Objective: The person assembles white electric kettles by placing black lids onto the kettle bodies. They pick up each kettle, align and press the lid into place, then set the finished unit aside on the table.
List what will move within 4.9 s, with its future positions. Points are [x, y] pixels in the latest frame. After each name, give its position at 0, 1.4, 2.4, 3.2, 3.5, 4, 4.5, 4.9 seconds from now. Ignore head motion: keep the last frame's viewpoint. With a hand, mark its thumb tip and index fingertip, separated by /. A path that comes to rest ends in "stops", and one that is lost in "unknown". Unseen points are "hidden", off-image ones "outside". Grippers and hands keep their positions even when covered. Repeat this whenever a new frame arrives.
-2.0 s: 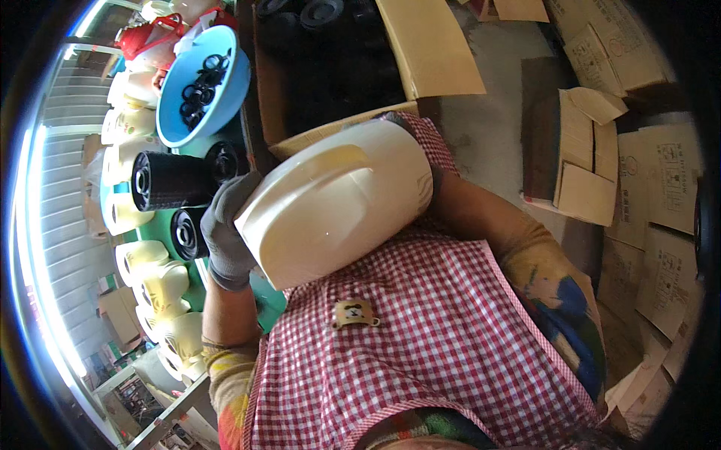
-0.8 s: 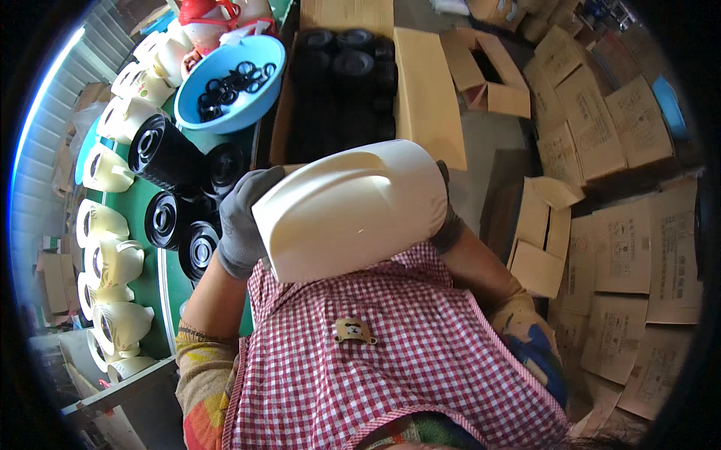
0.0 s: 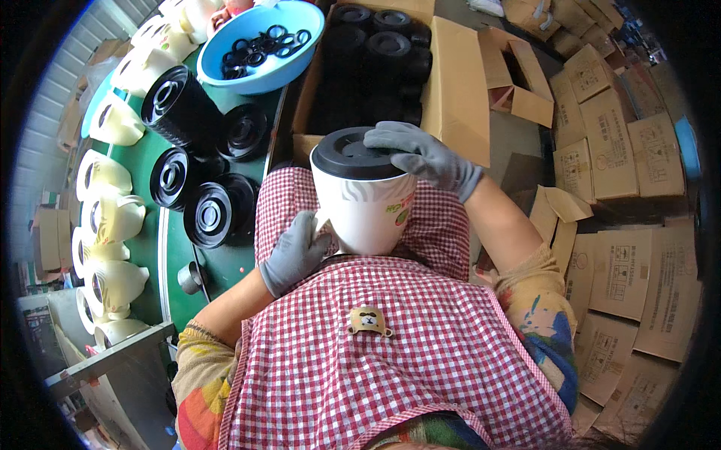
white kettle body with logo: [363, 202] [349, 178] [352, 185] [286, 158] [85, 147] [146, 115] [139, 115] [139, 115]
round black plastic lid: [360, 152] [355, 161] [358, 158] [385, 178] hidden hidden hidden hidden
white kettle body with logo: [113, 218] [113, 218] [113, 218] [113, 218] [113, 218] [113, 218] [109, 203] [114, 205]
left hand: [328, 241]/[319, 223] [369, 143]/[386, 127] [369, 117]/[366, 117] [231, 208]/[252, 196] [97, 202]/[96, 191] [149, 123]/[144, 125] [112, 185]/[100, 186] [110, 217]/[101, 213]
right hand: [394, 170]/[370, 148] [383, 169]/[350, 143] [366, 112]/[359, 80] [381, 152]/[363, 105] [345, 128]/[333, 110] [387, 156]/[383, 144] [388, 169]/[384, 157] [366, 175]/[361, 161]

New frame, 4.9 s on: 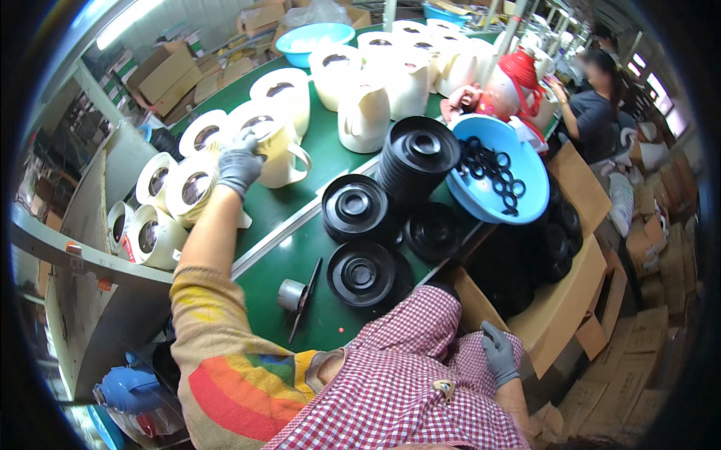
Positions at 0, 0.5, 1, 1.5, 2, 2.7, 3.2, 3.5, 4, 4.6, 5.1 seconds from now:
white kettle body with logo: [267, 144] [470, 285] [500, 319] [353, 297] [307, 295] [345, 279] [408, 262] [426, 263] [435, 267] [438, 264] [445, 274]
round black plastic lid: [434, 232] [434, 232] [434, 232] [434, 232] [437, 231] [473, 312] [480, 318] [479, 322] [472, 320] [470, 319] [481, 334]
left hand: [261, 157]/[257, 143] [421, 336]/[437, 327] [410, 335]/[416, 293] [314, 283]/[343, 274] [268, 294]/[299, 288] [295, 240]/[339, 256] [428, 228]/[430, 224] [460, 238]/[461, 226] [480, 247]/[479, 232] [485, 248]/[486, 231] [499, 270]/[495, 251]
right hand: [482, 340]/[485, 325] [537, 326]/[526, 275] [563, 339]/[549, 326] [473, 242]/[479, 234] [465, 232]/[467, 234] [505, 322]/[491, 305] [502, 339]/[495, 318] [505, 339]/[497, 319] [500, 334]/[496, 314] [497, 334]/[496, 314] [507, 349]/[513, 325]

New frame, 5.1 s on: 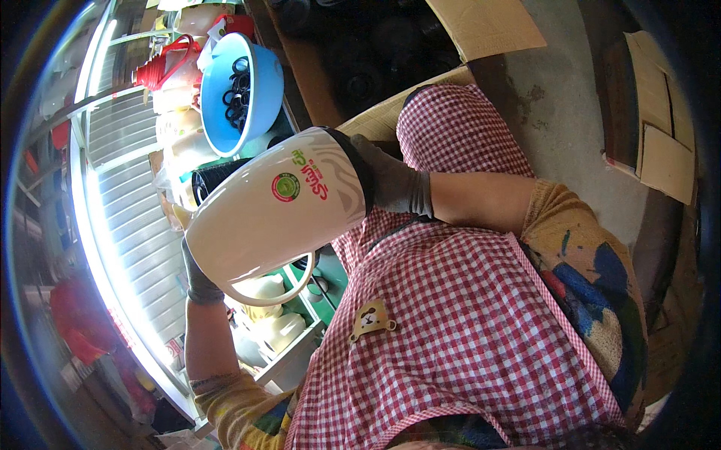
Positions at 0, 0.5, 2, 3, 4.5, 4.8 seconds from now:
white kettle body with logo: [276, 207] [274, 200] [299, 221] [296, 199] [371, 220] [356, 215]
left hand: [218, 224]/[220, 207] [214, 220]/[216, 203] [212, 238]/[212, 208] [194, 236]/[221, 200] [322, 161]/[336, 128] [355, 110]/[368, 120]
right hand: [343, 172]/[319, 152] [346, 156]/[318, 144] [364, 113]/[317, 139] [352, 173]/[321, 123] [379, 220]/[313, 175] [318, 276]/[288, 250]

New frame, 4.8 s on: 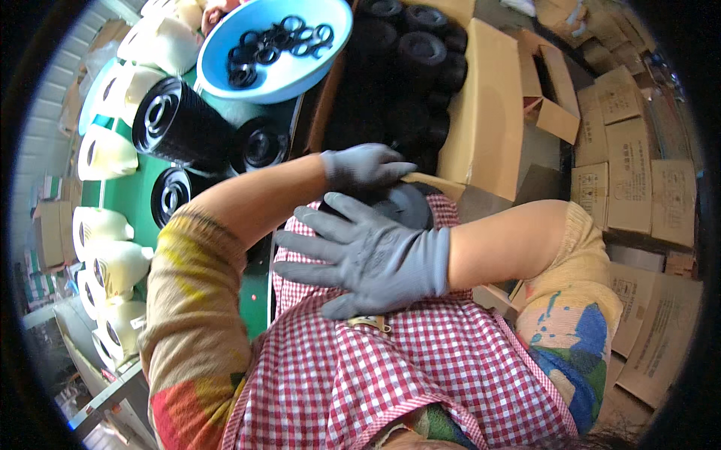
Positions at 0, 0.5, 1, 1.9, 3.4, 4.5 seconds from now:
white kettle body with logo: [376, 262] [354, 250] [362, 259] [375, 279] [373, 283] [385, 207]
round black plastic lid: [389, 211] [341, 215] [370, 217] [384, 236] [379, 236] hidden
left hand: [412, 172]/[398, 181] [404, 160]/[403, 155] [392, 178]/[398, 166] [396, 186]/[399, 179] [401, 179]/[392, 174] [337, 310]/[267, 258]
right hand: [327, 315]/[282, 268] [344, 241]/[309, 206] [359, 266]/[342, 226] [409, 280]/[363, 259] [402, 278]/[356, 246] [440, 198]/[425, 180]

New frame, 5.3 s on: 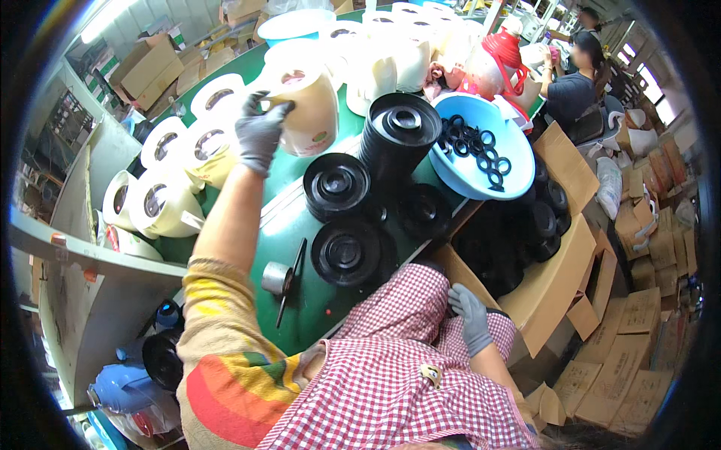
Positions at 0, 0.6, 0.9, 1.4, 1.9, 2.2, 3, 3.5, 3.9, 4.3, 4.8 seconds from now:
white kettle body with logo: [304, 109] [338, 102] [338, 102] [338, 102] [338, 102] [338, 102] [338, 102] [338, 102] [338, 102] [338, 102] hidden
white kettle body with logo: [292, 55] [292, 55] [297, 68] outside [507, 275] [509, 320] [327, 302] [301, 267] [332, 262] [385, 232] [418, 225]
round black plastic lid: [424, 210] [424, 210] [424, 210] [424, 210] [424, 210] [424, 210] [424, 210] [428, 224] [436, 235] [469, 259] [481, 279]
left hand: [290, 107]/[271, 96] [284, 73]/[267, 62] [299, 78]/[289, 66] [260, 14]/[250, 7] [460, 316]/[476, 296] [404, 300]/[411, 264] [323, 294]/[338, 290] [272, 275]/[286, 270] [294, 251]/[308, 249] [355, 163]/[363, 171] [440, 138]/[424, 146]
right hand: [466, 295]/[457, 288] [475, 309]/[470, 303] [473, 314]/[469, 310] [484, 279]/[484, 266] [547, 277]/[531, 264] [560, 331]/[547, 314] [433, 239]/[426, 221] [444, 235]/[442, 236] [456, 240]/[445, 231] [485, 268]/[468, 254] [493, 285]/[479, 267]

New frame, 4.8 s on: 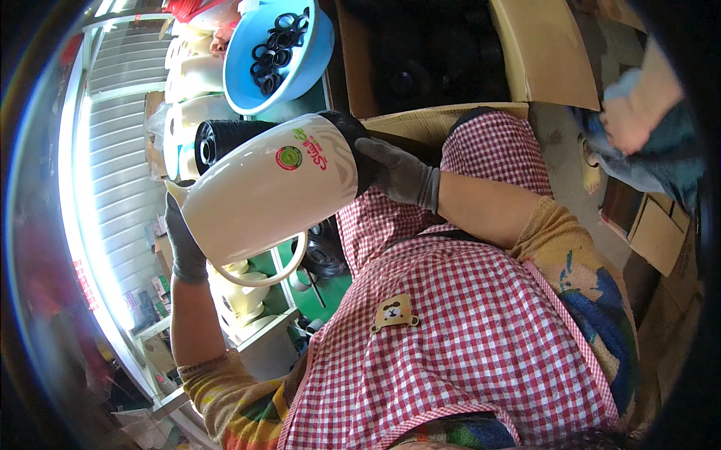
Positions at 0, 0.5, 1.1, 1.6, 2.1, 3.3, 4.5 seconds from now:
white kettle body with logo: [270, 189] [268, 191] [267, 186] [260, 185] [265, 194] [248, 194] [264, 189]
left hand: [180, 192]/[197, 186] [175, 192]/[193, 182] [179, 183]/[192, 177] [176, 183]/[189, 177] [173, 191]/[198, 178] [155, 204]/[181, 185] [167, 204]/[184, 182]
right hand: [360, 140]/[339, 141] [361, 134]/[333, 145] [362, 140]/[336, 147] [357, 146]/[336, 145] [355, 145]/[335, 140] [354, 151]/[337, 130] [375, 121]/[331, 134]

